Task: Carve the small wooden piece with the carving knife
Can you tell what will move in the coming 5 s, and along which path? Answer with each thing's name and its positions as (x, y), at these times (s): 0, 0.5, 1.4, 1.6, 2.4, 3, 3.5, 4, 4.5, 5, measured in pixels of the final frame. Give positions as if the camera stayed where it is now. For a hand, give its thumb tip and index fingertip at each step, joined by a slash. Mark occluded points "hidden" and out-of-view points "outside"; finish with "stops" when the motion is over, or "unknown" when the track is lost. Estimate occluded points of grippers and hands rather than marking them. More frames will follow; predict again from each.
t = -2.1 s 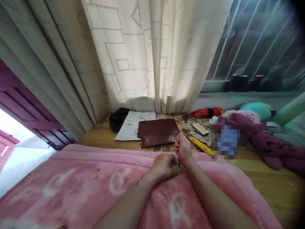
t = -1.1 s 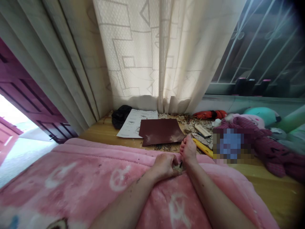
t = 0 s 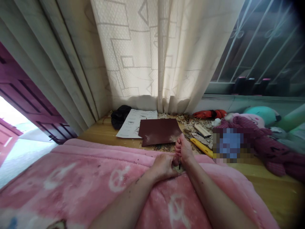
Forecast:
right hand: (182, 132)/(181, 143) (184, 132)/(182, 142) (195, 132)/(190, 142) (195, 133)/(191, 142) (197, 134)/(191, 143) (196, 135)/(190, 143) unknown

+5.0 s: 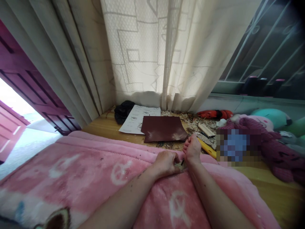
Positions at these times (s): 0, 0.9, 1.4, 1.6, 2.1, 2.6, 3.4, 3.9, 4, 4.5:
right hand: (194, 132)/(190, 142) (191, 131)/(187, 141) (193, 133)/(189, 142) (188, 131)/(186, 141) (186, 132)/(185, 141) (195, 130)/(192, 140) (194, 130)/(189, 141) (185, 132)/(184, 143) (185, 132)/(184, 143) (195, 131)/(190, 142)

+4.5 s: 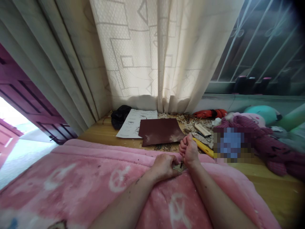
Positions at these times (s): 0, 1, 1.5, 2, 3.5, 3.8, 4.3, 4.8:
right hand: (191, 132)/(187, 143) (185, 131)/(183, 142) (190, 133)/(186, 143) (190, 132)/(189, 142) (183, 132)/(183, 143) (180, 133)/(182, 144) (181, 135)/(183, 147) (193, 135)/(190, 145)

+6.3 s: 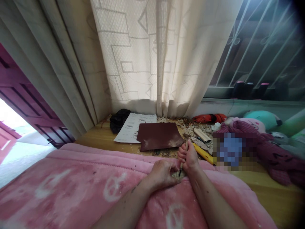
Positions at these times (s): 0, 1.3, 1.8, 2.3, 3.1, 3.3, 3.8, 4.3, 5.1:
left hand: (180, 180)/(175, 176) (179, 173)/(176, 172) (177, 171)/(176, 172) (177, 173)/(176, 173) (180, 182)/(175, 175) stops
right hand: (188, 140)/(187, 150) (191, 140)/(191, 149) (192, 140)/(191, 148) (194, 140)/(192, 148) (193, 139)/(191, 147) (192, 138)/(190, 147) (190, 138)/(186, 149) (181, 139)/(180, 152) (190, 139)/(186, 150)

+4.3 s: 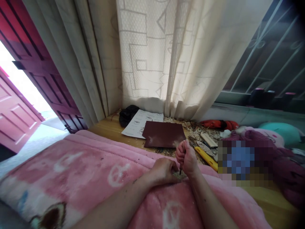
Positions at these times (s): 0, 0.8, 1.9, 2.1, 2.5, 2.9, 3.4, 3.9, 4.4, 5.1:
right hand: (186, 139)/(183, 152) (195, 141)/(190, 151) (191, 141)/(187, 150) (189, 140)/(187, 150) (194, 140)/(191, 150) (198, 140)/(194, 150) (199, 140)/(194, 150) (197, 140)/(190, 150) (184, 142)/(183, 156) (194, 141)/(189, 153)

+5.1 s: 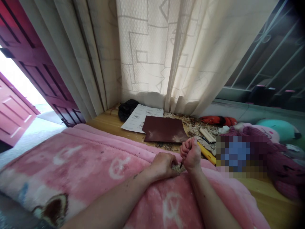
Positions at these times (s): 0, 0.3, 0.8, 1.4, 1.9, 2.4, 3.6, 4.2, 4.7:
right hand: (195, 136)/(189, 148) (200, 139)/(193, 149) (188, 135)/(186, 148) (200, 139)/(193, 147) (193, 135)/(189, 145) (190, 136)/(188, 145) (202, 137)/(194, 145) (195, 135)/(189, 144) (188, 133)/(186, 144)

